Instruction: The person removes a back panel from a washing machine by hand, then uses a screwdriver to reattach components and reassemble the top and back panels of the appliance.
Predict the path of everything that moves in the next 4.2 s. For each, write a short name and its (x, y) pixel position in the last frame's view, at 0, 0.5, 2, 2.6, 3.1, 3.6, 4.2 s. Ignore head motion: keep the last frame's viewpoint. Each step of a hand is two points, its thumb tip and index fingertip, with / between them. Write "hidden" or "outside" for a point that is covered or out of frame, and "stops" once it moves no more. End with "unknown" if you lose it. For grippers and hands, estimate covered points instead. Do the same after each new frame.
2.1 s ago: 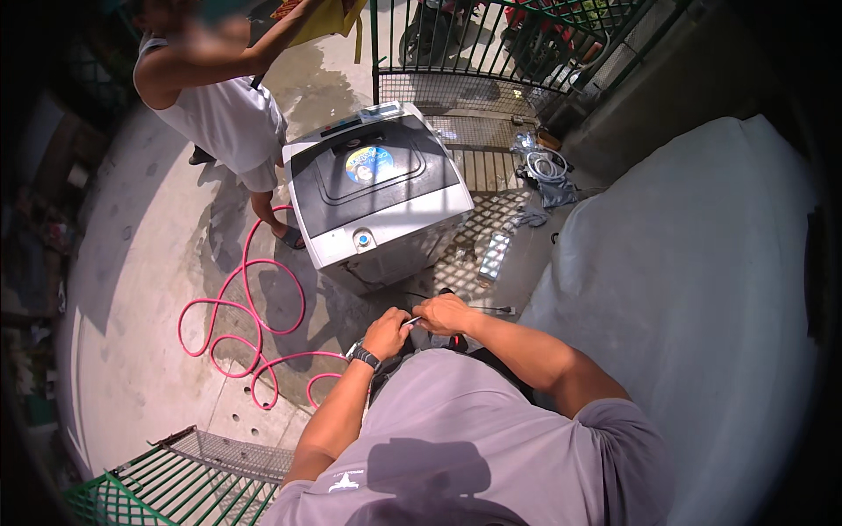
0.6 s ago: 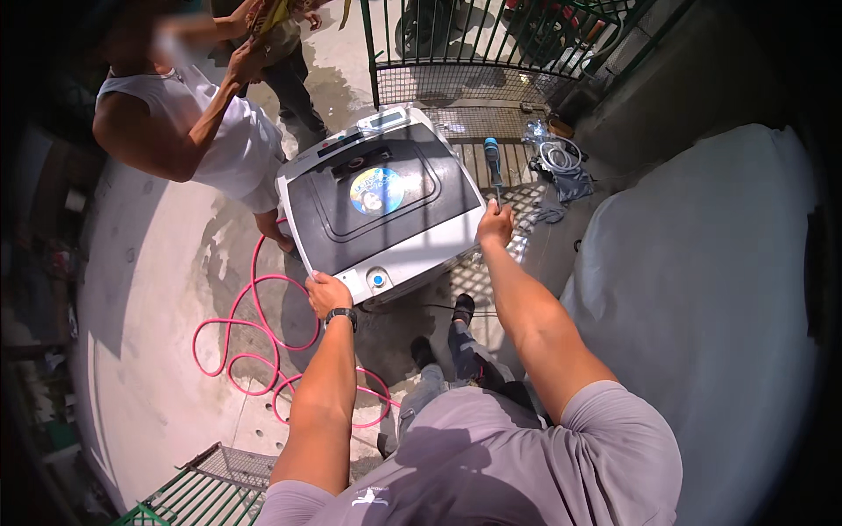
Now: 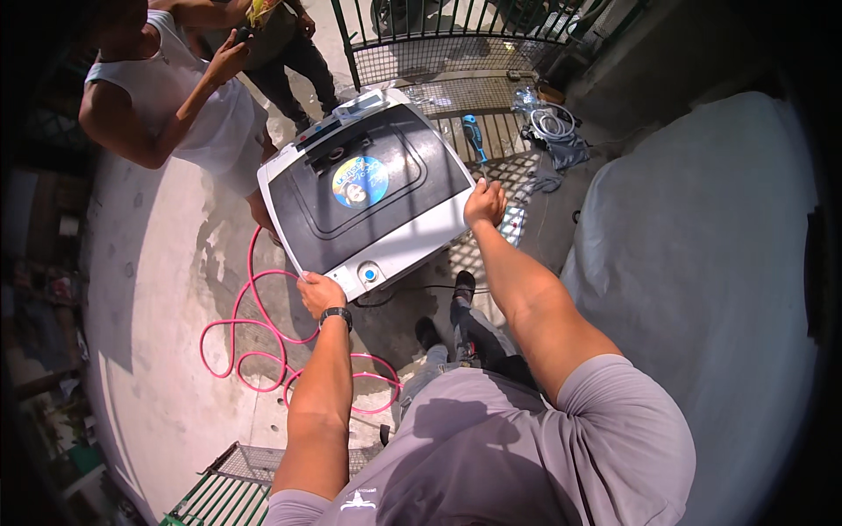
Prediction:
white top-load washing machine with dark lid: (367, 197) (369, 193) (354, 190) stops
blue and black screwdriver: (476, 145) (473, 148) (502, 166) stops
left hand: (306, 272)/(304, 280) (304, 277)/(294, 278) (345, 122)/(348, 108) (347, 127)/(347, 124) (347, 131)/(352, 126) (350, 128)/(360, 124) (369, 114)/(369, 89)
right hand: (481, 180)/(489, 187) (479, 183)/(485, 188) (503, 202)/(508, 206) stops

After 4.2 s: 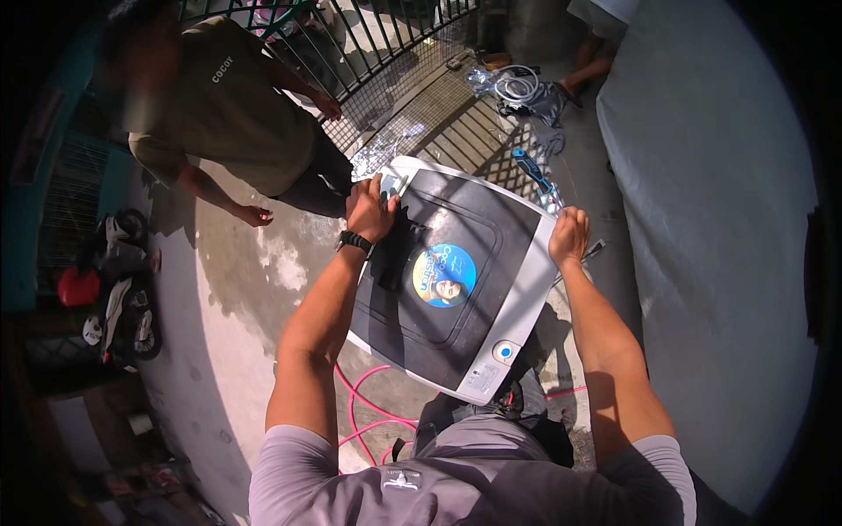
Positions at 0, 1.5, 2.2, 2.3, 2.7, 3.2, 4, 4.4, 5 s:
blue and black screwdriver: (537, 175) (545, 178) (548, 171) (546, 171) (548, 166) (545, 160) (381, 356) (278, 374) (271, 387)
left hand: (396, 198)/(379, 173) (411, 192)/(382, 170) (386, 218)/(357, 205) (385, 219)/(355, 205) (392, 215)/(361, 203) (378, 304)/(358, 294) (374, 441)/(375, 435) (289, 373)/(296, 369) (270, 404)/(267, 403)
right hand: (562, 213)/(564, 213) (567, 212)/(570, 212) (570, 209)/(572, 209) (569, 208)/(572, 208) (570, 206)/(573, 206) (565, 201)/(568, 199) (423, 373)/(428, 367) (356, 372)/(351, 360) (388, 334)/(389, 319)

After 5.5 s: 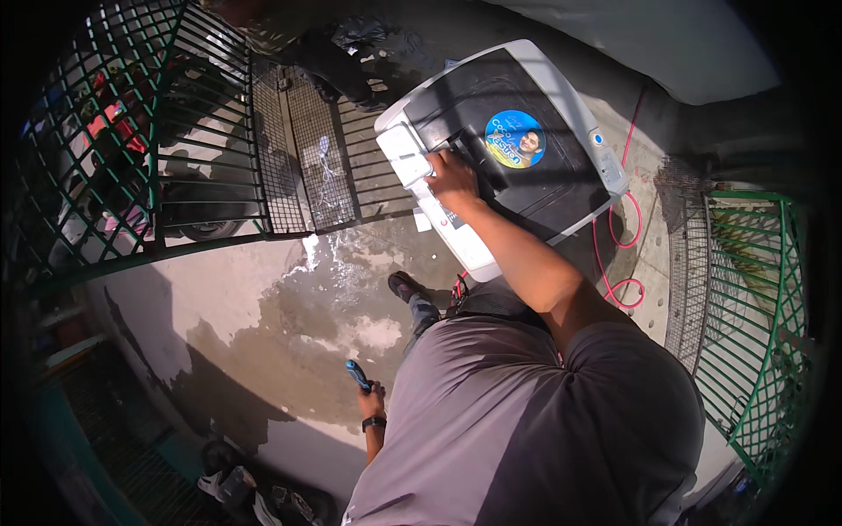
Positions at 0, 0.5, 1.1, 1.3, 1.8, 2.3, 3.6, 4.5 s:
blue and black screwdriver: (360, 379) (289, 291) (306, 274) (297, 246) (344, 217) (352, 208) (286, 206) (299, 199)
small white rectangular plastic component: (405, 155) (398, 156) (410, 162) (388, 154) stops
left hand: (378, 384)/(372, 382) (294, 305)/(291, 302) (311, 288)/(307, 285) (292, 258)/(291, 250) (332, 200)/(346, 197) (336, 209)/(343, 199) (289, 216)/(287, 214) (300, 210)/(299, 205)
right hand: (426, 179)/(429, 158) (420, 178)/(423, 158) (438, 188)/(440, 169) (427, 192)/(437, 174) (441, 314)/(452, 311) (417, 349)/(421, 349) (416, 191)/(436, 169) (439, 275)/(455, 271)

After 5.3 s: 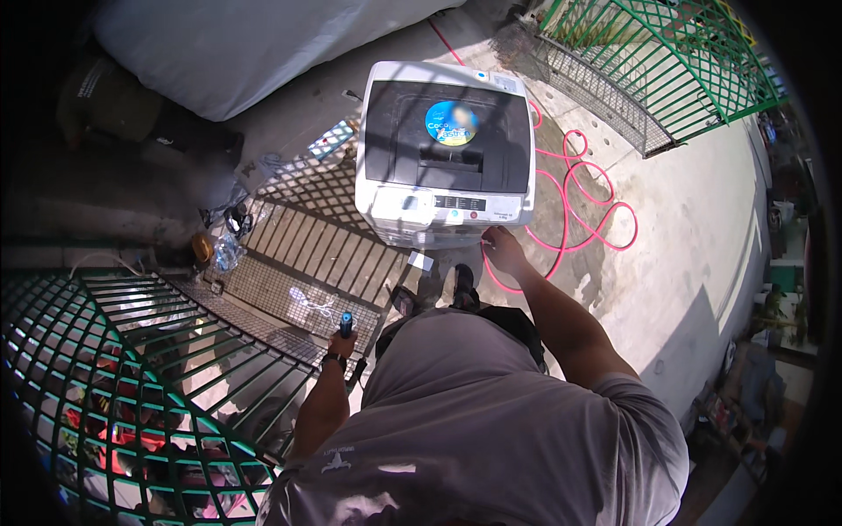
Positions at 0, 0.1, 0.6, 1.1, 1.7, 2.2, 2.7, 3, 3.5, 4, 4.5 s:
blue and black screwdriver: (345, 326) (349, 328) (351, 320) (353, 319) (354, 307) (370, 281) (398, 236) (407, 234) (406, 233) (363, 216) (363, 189)
left hand: (357, 333)/(352, 335) (361, 335)/(355, 337) (362, 325)/(358, 328) (363, 324)/(359, 326) (366, 309)/(362, 312) (383, 283)/(380, 284) (416, 237)/(414, 232) (424, 233)/(423, 229) (424, 232)/(421, 229) (367, 216)/(361, 214) (380, 194)/(367, 202)
right hand: (485, 247)/(486, 237) (489, 252)/(490, 242) (495, 279)/(499, 272) (496, 279)/(499, 268) (431, 227)/(435, 195) (434, 230)/(438, 194) (433, 227)/(437, 192) (433, 227)/(436, 191) (428, 230)/(434, 193) (428, 228)/(433, 192) (435, 229)/(433, 196)

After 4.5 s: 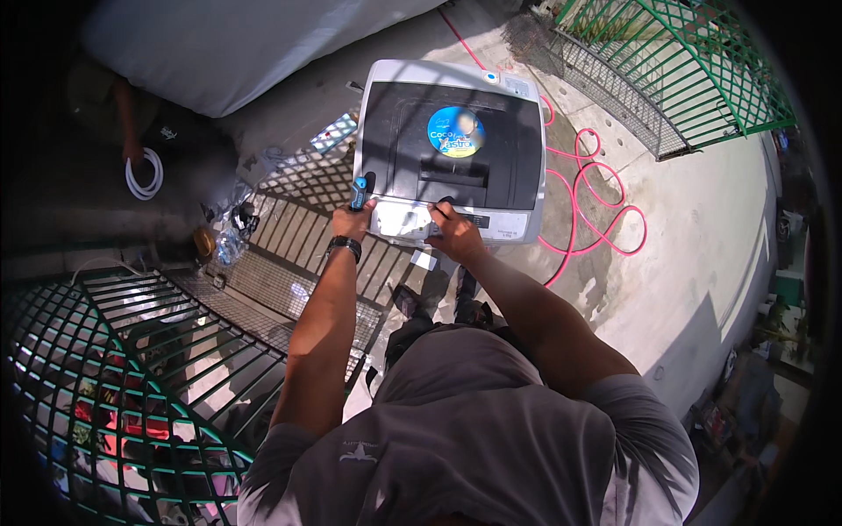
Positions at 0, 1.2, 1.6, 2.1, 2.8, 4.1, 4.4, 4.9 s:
blue and black screwdriver: (358, 196) (373, 223) (374, 215) (374, 221) (366, 228) (353, 240) (366, 311) (390, 390)
left hand: (376, 202)/(363, 209) (390, 235)/(370, 215) (391, 232)/(370, 212) (393, 226)/(383, 226) (383, 223)/(378, 224) (369, 236)/(368, 234) (379, 316)/(371, 314) (404, 395)/(398, 396)
right hand: (432, 241)/(432, 207) (413, 240)/(414, 205) (418, 242)/(422, 198) (480, 261)/(491, 225) (495, 273)/(510, 242) (504, 270)/(513, 248) (494, 264)/(491, 246) (483, 256)/(483, 236)

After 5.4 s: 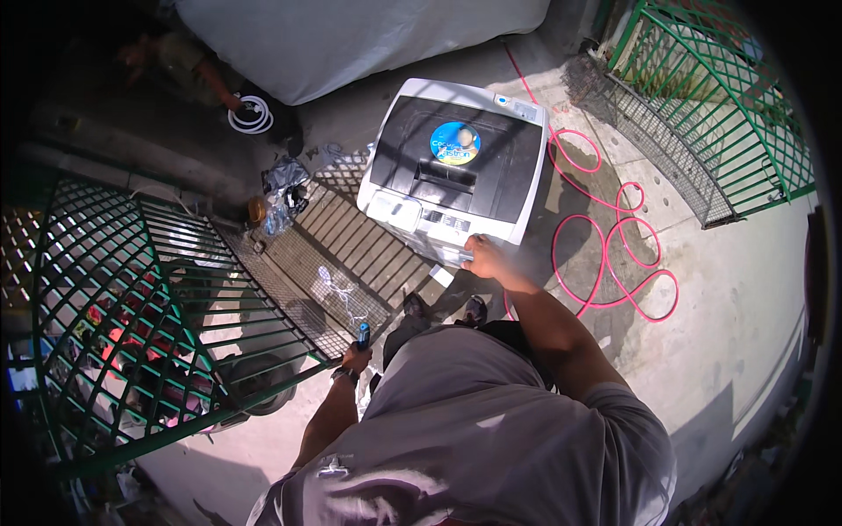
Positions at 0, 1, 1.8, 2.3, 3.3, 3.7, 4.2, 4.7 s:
blue and black screwdriver: (362, 338) (373, 342) (335, 345) (334, 353) (356, 335) (343, 329) (352, 343) (351, 337)
small white rectangular plastic component: (395, 210) (411, 212) (381, 213) (369, 217) stops
left hand: (369, 351)/(360, 349) (370, 356)/(363, 352) (342, 354)/(337, 350) (344, 363)/(339, 356) (359, 347)/(353, 344) (351, 342)/(348, 338) (355, 354)/(348, 349) (356, 347)/(351, 344)
right hand: (461, 265)/(467, 247) (432, 214)/(427, 202) (428, 209)/(412, 197) (426, 210)/(409, 199) (466, 244)/(462, 231) (440, 235)/(442, 231) (430, 208)/(431, 204) (428, 220)/(433, 206)

